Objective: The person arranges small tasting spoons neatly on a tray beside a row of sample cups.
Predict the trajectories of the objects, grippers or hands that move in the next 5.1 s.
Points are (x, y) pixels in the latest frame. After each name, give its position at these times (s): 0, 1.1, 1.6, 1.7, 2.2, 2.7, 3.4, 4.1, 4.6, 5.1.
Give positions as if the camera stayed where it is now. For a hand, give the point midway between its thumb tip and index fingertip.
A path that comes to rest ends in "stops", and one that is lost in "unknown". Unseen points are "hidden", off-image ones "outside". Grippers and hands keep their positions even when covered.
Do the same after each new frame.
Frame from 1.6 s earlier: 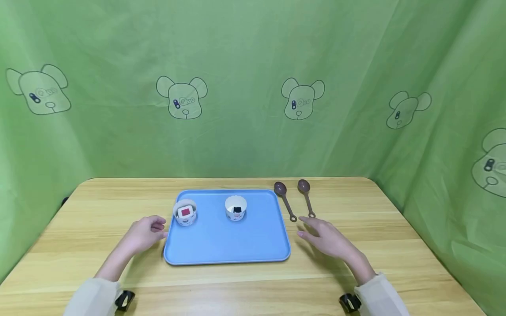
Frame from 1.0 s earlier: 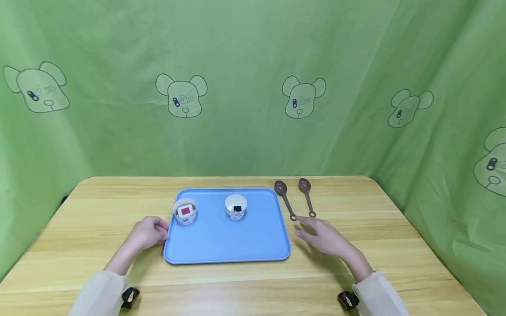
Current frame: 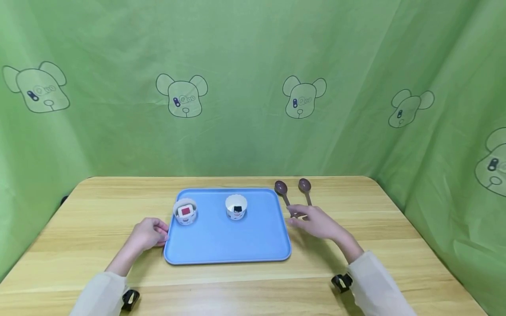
right hand: (300, 212) (303, 198) (303, 197) (303, 198) (303, 197) (303, 196) (297, 198) (298, 200) stops

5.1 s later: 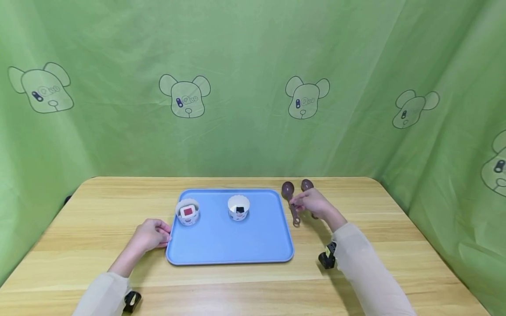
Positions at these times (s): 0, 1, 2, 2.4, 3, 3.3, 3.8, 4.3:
brown plastic spoon: (291, 204) (288, 198) (277, 197) (271, 197) (264, 198) (261, 199) (253, 200) (246, 203)
right hand: (305, 201) (301, 197) (291, 197) (285, 197) (277, 197) (274, 198) (267, 200) (260, 202)

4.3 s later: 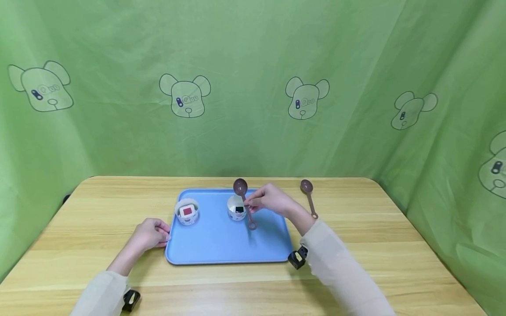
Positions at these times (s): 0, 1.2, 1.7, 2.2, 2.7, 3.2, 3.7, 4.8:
brown plastic spoon: (246, 203) (235, 207) (230, 209) (227, 210) (222, 212) (222, 214) (217, 215) (212, 226)
right hand: (259, 202) (249, 206) (244, 208) (240, 209) (236, 211) (235, 213) (231, 214) (225, 223)

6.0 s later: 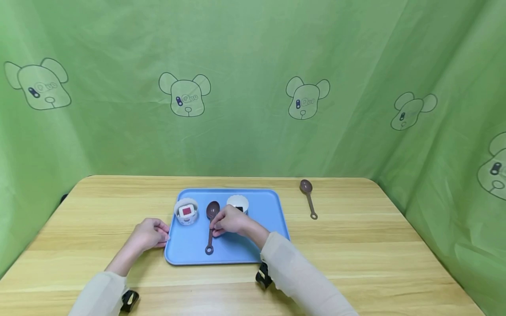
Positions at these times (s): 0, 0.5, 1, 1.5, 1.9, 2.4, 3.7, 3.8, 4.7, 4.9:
right hand: (226, 227) (225, 227) (226, 225) (231, 220) (237, 215) (248, 208) (268, 201) (269, 201) (276, 199) (278, 199)

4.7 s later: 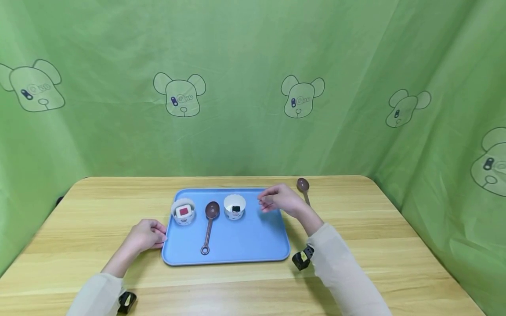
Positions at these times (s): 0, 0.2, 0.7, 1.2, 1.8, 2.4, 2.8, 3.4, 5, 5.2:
right hand: (273, 198) (275, 198) (279, 197) (284, 196) (291, 194) (304, 192) (313, 192) (321, 194) (317, 198) (317, 199)

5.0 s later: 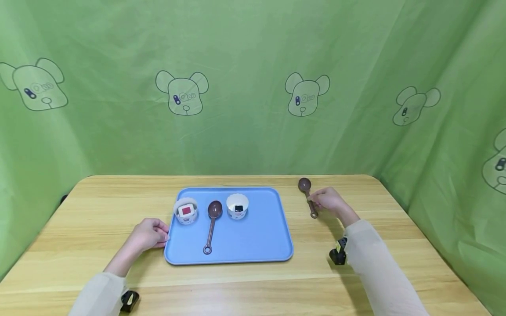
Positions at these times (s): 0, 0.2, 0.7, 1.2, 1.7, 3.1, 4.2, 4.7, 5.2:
brown plastic spoon: (308, 197) (307, 198) (309, 200) (307, 200) (305, 197) (301, 198) (300, 202) (297, 200) (291, 199)
right hand: (322, 198) (321, 199) (321, 199) (320, 198) (321, 196) (318, 200) (315, 202) (312, 201) (307, 201)

